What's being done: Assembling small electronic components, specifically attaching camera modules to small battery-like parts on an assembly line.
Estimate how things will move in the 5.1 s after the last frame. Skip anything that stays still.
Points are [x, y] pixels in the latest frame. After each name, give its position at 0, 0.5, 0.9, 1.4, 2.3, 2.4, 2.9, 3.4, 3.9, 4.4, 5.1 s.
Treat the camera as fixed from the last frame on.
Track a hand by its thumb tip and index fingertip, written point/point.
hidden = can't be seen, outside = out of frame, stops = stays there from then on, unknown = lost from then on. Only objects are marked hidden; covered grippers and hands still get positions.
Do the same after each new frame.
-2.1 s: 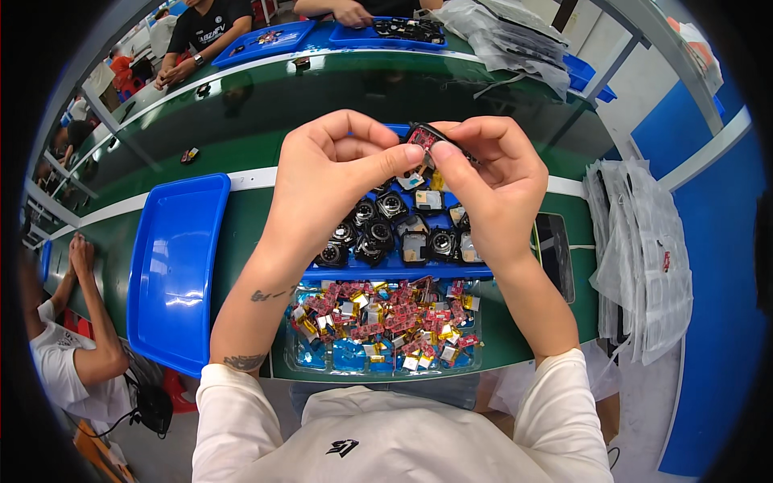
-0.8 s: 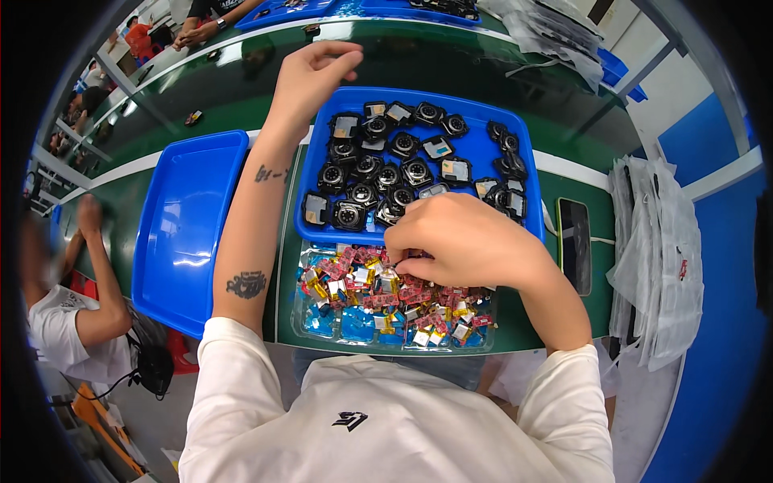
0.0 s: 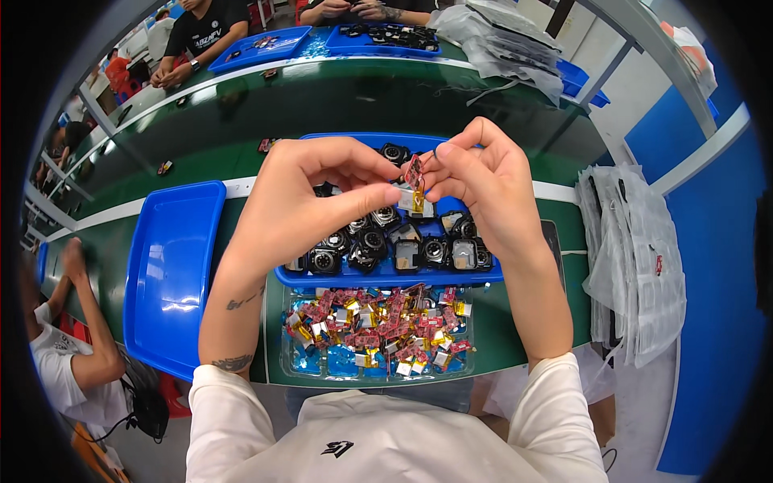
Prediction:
red circuit board with battery: [413, 173] [417, 178] [420, 163] [423, 180] [424, 181] [423, 181] [424, 176] [423, 178] [422, 173] [427, 168] [431, 171]
left hand: [392, 198]/[391, 175] [382, 181]/[383, 175] [379, 176]/[372, 177] [390, 189]/[387, 182] [394, 191]/[398, 180] [395, 192]/[397, 181] [397, 197]/[396, 186] [395, 188]/[399, 183] [394, 180]/[391, 176] [397, 172]/[398, 163] [396, 183]/[406, 166]
right hand: [443, 144]/[451, 149] [437, 156]/[457, 152] [445, 145]/[474, 148] [445, 155]/[461, 144] [448, 156]/[461, 148] [445, 158]/[458, 150] [442, 160]/[468, 155] [443, 164]/[466, 163] [452, 160]/[474, 153] [457, 155]/[476, 151] [459, 155]/[479, 151]

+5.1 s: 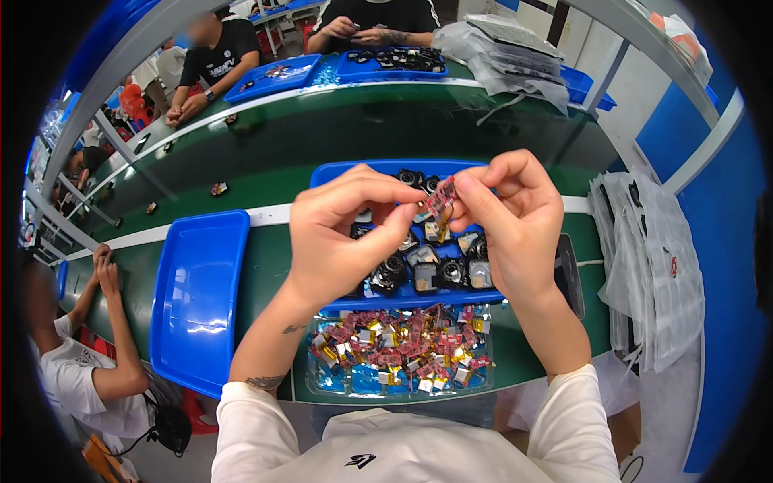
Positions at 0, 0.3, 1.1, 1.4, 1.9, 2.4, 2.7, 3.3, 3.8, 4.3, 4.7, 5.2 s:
red circuit board with battery: [441, 198] [443, 202] [443, 196] [444, 191] [441, 194] [436, 192] [437, 199] [412, 204] [394, 214] [381, 213] [369, 202] [372, 201]
black square casing: [437, 232] [437, 232] [437, 232] [437, 232] [437, 232] [437, 232] [437, 232] [437, 232] [437, 232] [437, 232] [438, 231] [436, 190]
left hand: [410, 211]/[418, 194] [414, 218]/[421, 199] [414, 208]/[418, 198] [419, 210]/[420, 195] [415, 210]/[417, 198] [412, 210]/[408, 201] [415, 215]/[406, 211] [419, 219]/[410, 206] [422, 226]/[423, 221] [413, 228]/[414, 227] [404, 206]/[400, 206] [400, 196]/[400, 201]
right hand: [466, 181]/[484, 175] [467, 185]/[488, 182] [469, 183]/[488, 181] [471, 174]/[486, 175] [467, 178]/[486, 178] [463, 180]/[482, 179] [460, 196]/[484, 187] [442, 204]/[444, 191] [453, 221]/[459, 227] [435, 197]/[437, 198] [448, 227]/[445, 205] [427, 194]/[424, 172]

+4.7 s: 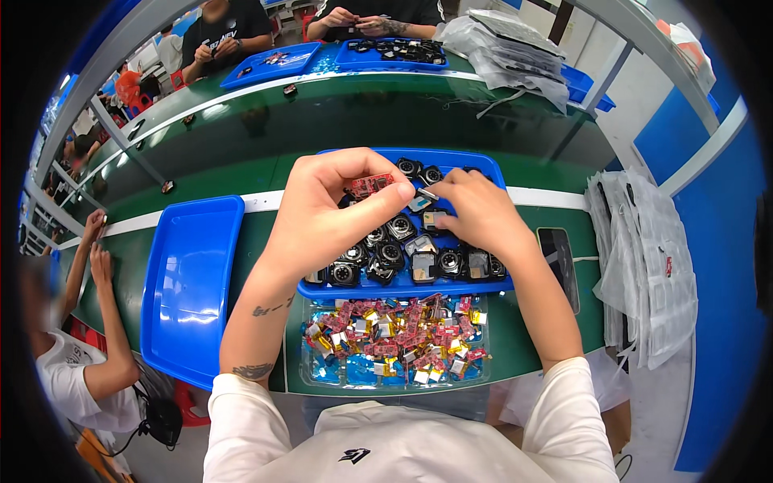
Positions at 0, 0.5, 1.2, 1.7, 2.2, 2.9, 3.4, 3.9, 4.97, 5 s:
red circuit board with battery: [371, 186] [352, 167] [367, 180] [374, 182] [400, 164] [404, 160] [337, 128] [290, 162] [255, 162] [253, 163]
black square casing: [435, 221] [435, 177] [421, 185] [418, 185] [437, 174] [431, 167] [339, 128] [286, 162] [250, 167] [248, 168]
small battery with yellow tape: hidden hidden hidden hidden hidden hidden [443, 229] [442, 230] outside hidden
left hand: [407, 191]/[403, 192] [403, 182]/[402, 187] [406, 187]/[406, 185] [410, 187]/[410, 183] [413, 191]/[406, 185] [417, 178]/[412, 171] [344, 137]/[339, 143] [281, 161]/[272, 169] [284, 173]/[284, 171] [285, 173]/[285, 171]
right hand: [445, 217]/[443, 194] [428, 181]/[425, 160] [424, 193]/[418, 165] [429, 186]/[423, 164] [450, 166]/[453, 152] [441, 177]/[450, 168] [439, 162]/[434, 154] [452, 227]/[449, 213] outside outside

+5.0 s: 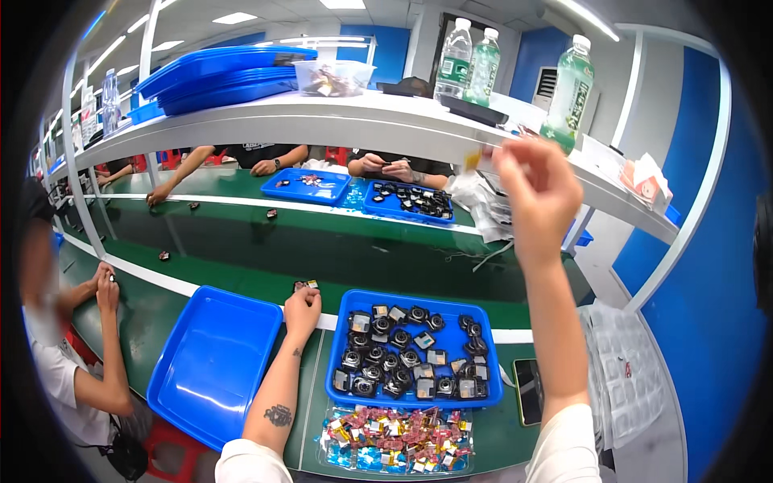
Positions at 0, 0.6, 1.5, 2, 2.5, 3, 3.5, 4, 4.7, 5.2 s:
red circuit board with battery: [308, 286] [294, 294] stops
red circuit board with battery: hidden hidden hidden hidden [425, 421] [420, 430] [423, 430] [412, 432] [417, 437] [410, 442]
left hand: [318, 296]/[317, 293] [326, 301]/[325, 298] [365, 308]/[364, 302] [395, 436]/[398, 427] [422, 430]/[421, 414] [420, 432]/[417, 422] [417, 434]/[412, 428] [416, 440]/[416, 427] [413, 440]/[413, 432] [415, 444]/[414, 440]
right hand: [502, 159]/[506, 155] [370, 26]/[382, 25] [426, 413]/[435, 400] [445, 416]/[439, 399] [435, 430]/[431, 399] [430, 435]/[424, 419] [433, 439]/[425, 417] [439, 429]/[431, 420] [430, 437]/[428, 437] [426, 438]/[426, 430]

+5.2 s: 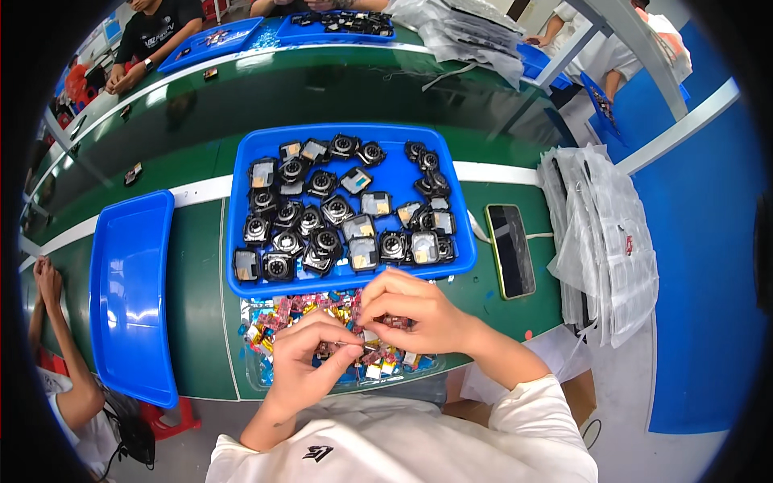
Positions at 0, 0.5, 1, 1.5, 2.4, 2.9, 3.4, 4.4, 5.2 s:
red circuit board with battery: [350, 347] [339, 349] [329, 342] [339, 323] [351, 319] [369, 308] [360, 303] [174, 174] [174, 174]
black square casing: [364, 254] [360, 254] [374, 293] [371, 308] [378, 301] [377, 303] [366, 299] [172, 176] [172, 176]
left hand: [359, 348]/[355, 342] [359, 346]/[356, 342] [353, 332]/[348, 326] [356, 312]/[350, 308] [354, 319]/[350, 308] [357, 314]/[349, 309] [344, 295]/[336, 293] [295, 257]/[289, 244] [357, 337]/[353, 331]
right hand: [373, 333]/[371, 324] [376, 258]/[384, 239] [375, 297]/[366, 275] [369, 317]/[353, 294] [375, 300]/[367, 287] [376, 307]/[373, 293] [376, 306]/[371, 278] [376, 318]/[379, 309] [378, 313]/[373, 301]

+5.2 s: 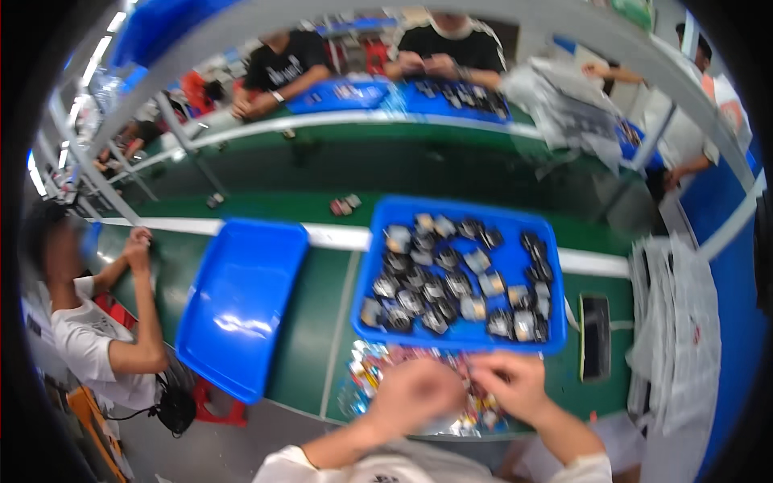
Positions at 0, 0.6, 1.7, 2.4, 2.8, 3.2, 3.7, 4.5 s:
red circuit board with battery: [466, 377] [463, 376] [429, 385] [425, 381] [435, 376] [436, 371] [438, 378] [467, 369]
black square casing: [500, 324] [500, 324] [500, 324] [498, 345] [469, 368] [470, 367] [464, 371] [480, 368]
left hand: [451, 389]/[449, 384] [463, 387]/[462, 377] [454, 387]/[453, 381] [454, 382]/[452, 374] [459, 377]/[458, 371] [457, 371]/[455, 366] [454, 378]/[457, 366] [460, 377]/[458, 372]
right hand: [474, 373]/[472, 363] [477, 382]/[482, 379] [488, 351]/[500, 311] [496, 344]/[495, 320] [470, 379]/[460, 355] [467, 375]/[458, 354] [473, 367]/[462, 353] [476, 369]/[471, 357]

